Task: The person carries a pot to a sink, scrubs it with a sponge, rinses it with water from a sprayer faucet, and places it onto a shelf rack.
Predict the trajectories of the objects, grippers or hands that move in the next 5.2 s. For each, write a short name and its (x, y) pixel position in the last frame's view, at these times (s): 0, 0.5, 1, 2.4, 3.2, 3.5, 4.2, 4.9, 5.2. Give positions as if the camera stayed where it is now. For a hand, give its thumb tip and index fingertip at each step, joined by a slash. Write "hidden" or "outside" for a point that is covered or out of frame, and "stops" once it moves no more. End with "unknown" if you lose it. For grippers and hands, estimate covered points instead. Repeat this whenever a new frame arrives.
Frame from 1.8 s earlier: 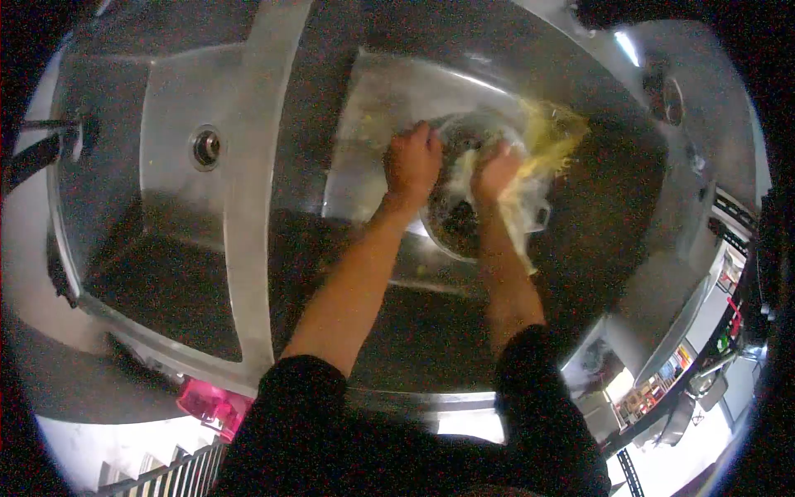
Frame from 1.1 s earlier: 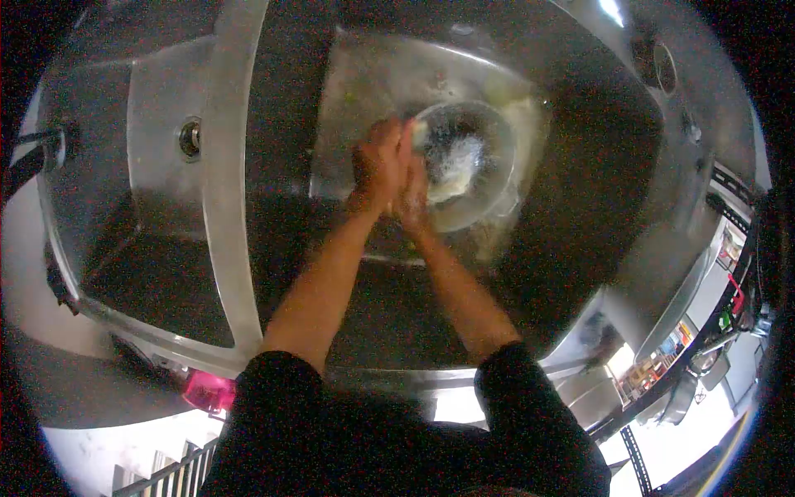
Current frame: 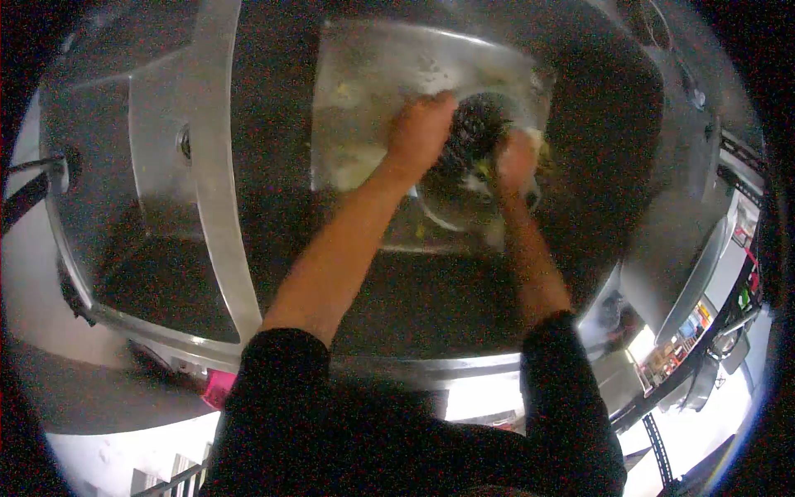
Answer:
two-handled metal pot with blackened base: (476, 155) (457, 136) (443, 159) (430, 203) (477, 233) (489, 268) (497, 292) (490, 273) (496, 352)
yellow and blue sponge: (522, 147) (445, 182) (408, 185) (652, 273) (361, 221) (362, 168) (496, 114) (441, 307) (604, 344)
left hand: (448, 110)/(446, 106) (415, 102)/(408, 108) (385, 122)/(381, 131) (336, 184)/(338, 151) (359, 341)/(347, 246) (365, 376)/(350, 274) (387, 404)/(373, 294) (395, 344)/(388, 267) (368, 351)/(369, 274)
right hand: (496, 142)/(503, 138) (452, 151)/(457, 154) (416, 156)/(423, 141) (653, 271)/(673, 238) (396, 236)/(401, 218) (368, 196)/(372, 168) (470, 130)/(474, 115) (444, 358)/(425, 319) (563, 414)/(548, 370)

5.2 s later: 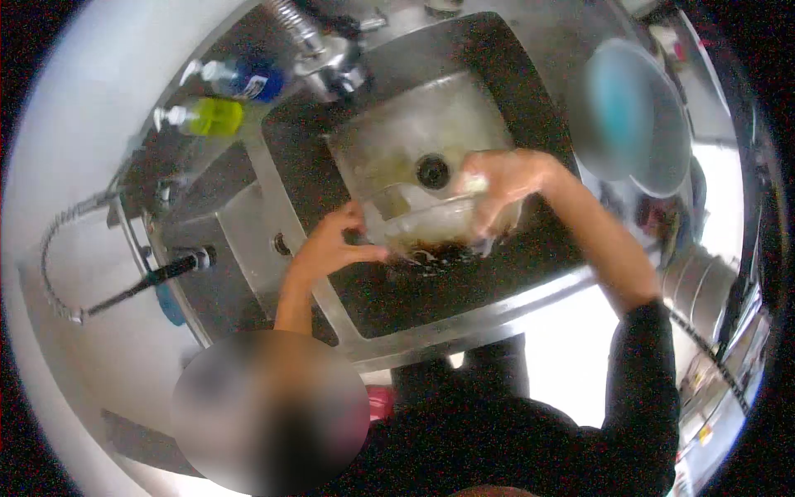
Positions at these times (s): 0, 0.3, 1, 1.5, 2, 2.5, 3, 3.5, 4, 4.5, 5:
two-handled metal pot with blackened base: (432, 226) (446, 203) (398, 140) (430, 196) (432, 205) (439, 213) (433, 244) (429, 198) (467, 171) (406, 149) (401, 150)
yellow and blue sponge: (472, 183) (500, 85) (418, 171) (460, 130) (467, 144) (456, 135) (419, 153) (522, 174) (436, 252) (507, 192) (456, 165)
left hand: (379, 256)/(372, 225) (407, 226)/(416, 222) (377, 158)/(388, 150) (386, 209)/(401, 198) (378, 218)/(405, 202) (383, 229)/(408, 217) (396, 236)/(397, 228) (339, 202)/(353, 191) (408, 217)/(413, 201) (424, 184)/(406, 172) (394, 196)/(390, 193)
right hand: (484, 237)/(459, 218) (480, 95)/(483, 69) (393, 189)/(389, 166) (450, 140)/(449, 131) (460, 146)/(454, 135) (452, 144)/(444, 134) (422, 159)/(405, 146) (527, 166)/(522, 162) (444, 264)/(444, 255) (503, 193)/(505, 177) (457, 166)/(454, 143)

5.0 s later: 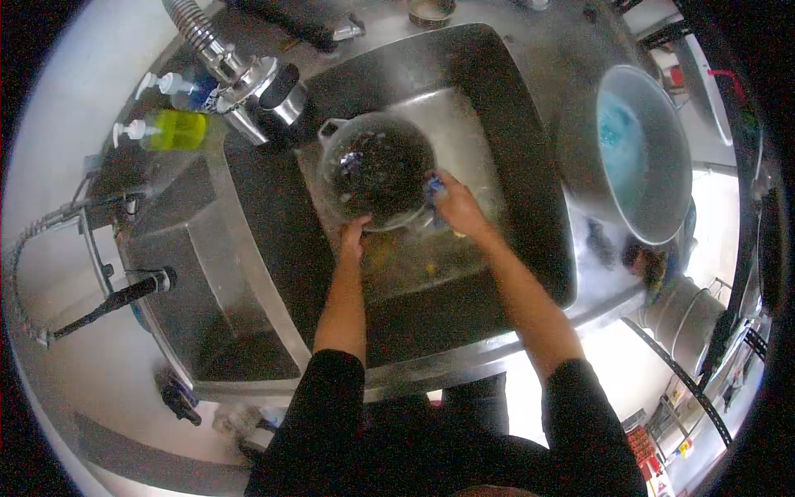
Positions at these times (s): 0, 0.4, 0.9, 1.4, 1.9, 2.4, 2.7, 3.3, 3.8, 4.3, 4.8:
two-handled metal pot with blackened base: (378, 171) (398, 217) (403, 264) (414, 243) (381, 255) (419, 223) (403, 217) (368, 191) (366, 182) (334, 203) (307, 225)
yellow and blue sponge: (435, 193) (373, 236) (462, 195) (639, 166) stops
black and chrome sprayer head: (140, 288) (140, 288) (140, 288) (140, 288) (140, 288) (135, 287) (153, 267) (161, 260) (152, 254) (151, 248) (157, 244)
left hand: (367, 221)/(363, 217) (362, 263)/(356, 246) (348, 299)/(343, 282) (366, 293)/(372, 282) (315, 310)/(322, 285) (144, 300)/(132, 262) (125, 254)/(136, 254) (102, 257)/(122, 275) (111, 241)/(120, 251) (103, 236)/(111, 238) (126, 230)/(127, 234)
right hand: (435, 196)/(434, 170) (361, 243)/(346, 220) (461, 212)/(460, 188) (648, 169)/(660, 136) (469, 269)/(469, 254) (481, 256)/(476, 253) (461, 251)/(460, 245) (410, 193)/(414, 176) (383, 190)/(353, 168) (357, 211)/(325, 202) (326, 242)/(300, 241)

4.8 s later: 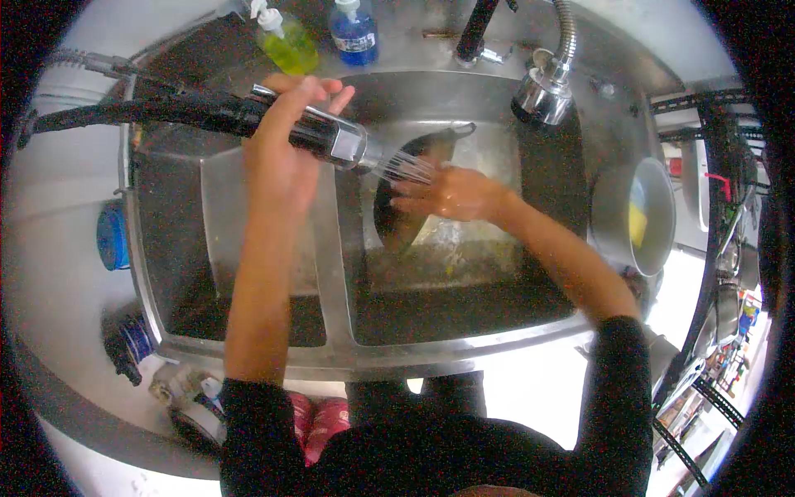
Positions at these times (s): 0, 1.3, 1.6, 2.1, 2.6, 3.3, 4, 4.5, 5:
two-handled metal pot with blackened base: (412, 186) (455, 203) (473, 175) (502, 155) (486, 152) (427, 181) (473, 227) (468, 223) (480, 160)
black and chrome sprayer head: (308, 129) (305, 103) (344, 106) (290, 139) (311, 174) (306, 158) (292, 117) (288, 120) (287, 170)
left hand: (307, 89)/(303, 94) (297, 61)/(292, 70) (316, 52)/(300, 80) (278, 95)/(276, 101) (294, 121)/(283, 149) (285, 104)/(277, 136) (273, 67)/(267, 88) (271, 75)/(266, 88) (272, 116)/(263, 136)
right hand: (425, 207)/(399, 199) (516, 220)/(515, 193) (529, 212)/(534, 182) (535, 219)/(557, 188) (525, 217)/(546, 192) (478, 232)/(487, 210) (513, 259)/(528, 217) (517, 249)/(527, 203) (511, 229)/(535, 203)

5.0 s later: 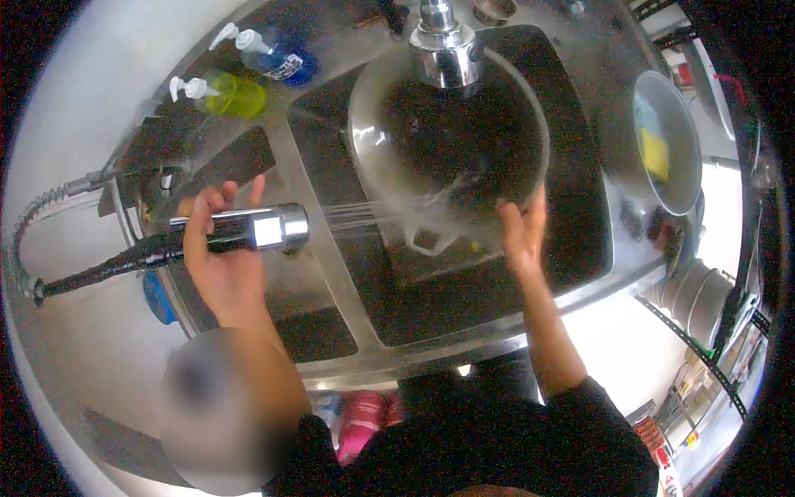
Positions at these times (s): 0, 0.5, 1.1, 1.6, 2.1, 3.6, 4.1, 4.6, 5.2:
two-handled metal pot with blackened base: (448, 137) (450, 118) (454, 199) (415, 218) (402, 264) (536, 220) (523, 233) (462, 247) (460, 250)
black and chrome sprayer head: (242, 231) (253, 241) (254, 229) (249, 241) (242, 230) (185, 254) (177, 235) stops
left hand: (200, 202)/(201, 221) (205, 214)/(208, 238) (203, 200)/(206, 226) (210, 211)/(210, 230) (210, 199)/(211, 208) (179, 231)/(181, 230) (148, 271)/(123, 284) (141, 266)/(137, 273) (146, 270)/(147, 265)
right hand: (505, 203)/(525, 165) (502, 188)/(527, 154) (473, 208)/(442, 189) (443, 253)/(405, 245) (439, 300)/(403, 298) (600, 224)/(594, 197) (591, 247)/(590, 216) (525, 260)/(537, 214) (518, 257)/(527, 220)

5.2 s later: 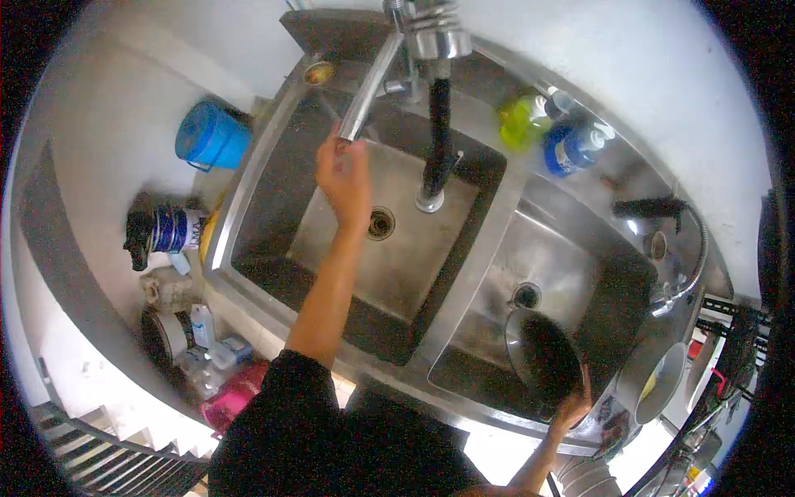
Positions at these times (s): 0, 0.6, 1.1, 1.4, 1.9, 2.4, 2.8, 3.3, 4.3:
two-handled metal pot with blackened base: (543, 358) (546, 358) (547, 356) (544, 357) (546, 368) (552, 373) (559, 375) (591, 428) outside
left hand: (351, 141)/(346, 136) (370, 111)/(376, 109) (380, 119)/(389, 113) (376, 122)/(380, 125) (325, 142)/(369, 153) (336, 124)/(354, 134) (347, 126)/(350, 141) (363, 100)/(363, 96) outside
right hand: (578, 385)/(587, 369) (577, 386)/(584, 372) (578, 387)/(587, 373) (580, 388)/(586, 372) (576, 394)/(587, 375) (579, 399)/(590, 381) (591, 406)/(599, 389) (608, 474)/(620, 464) unknown

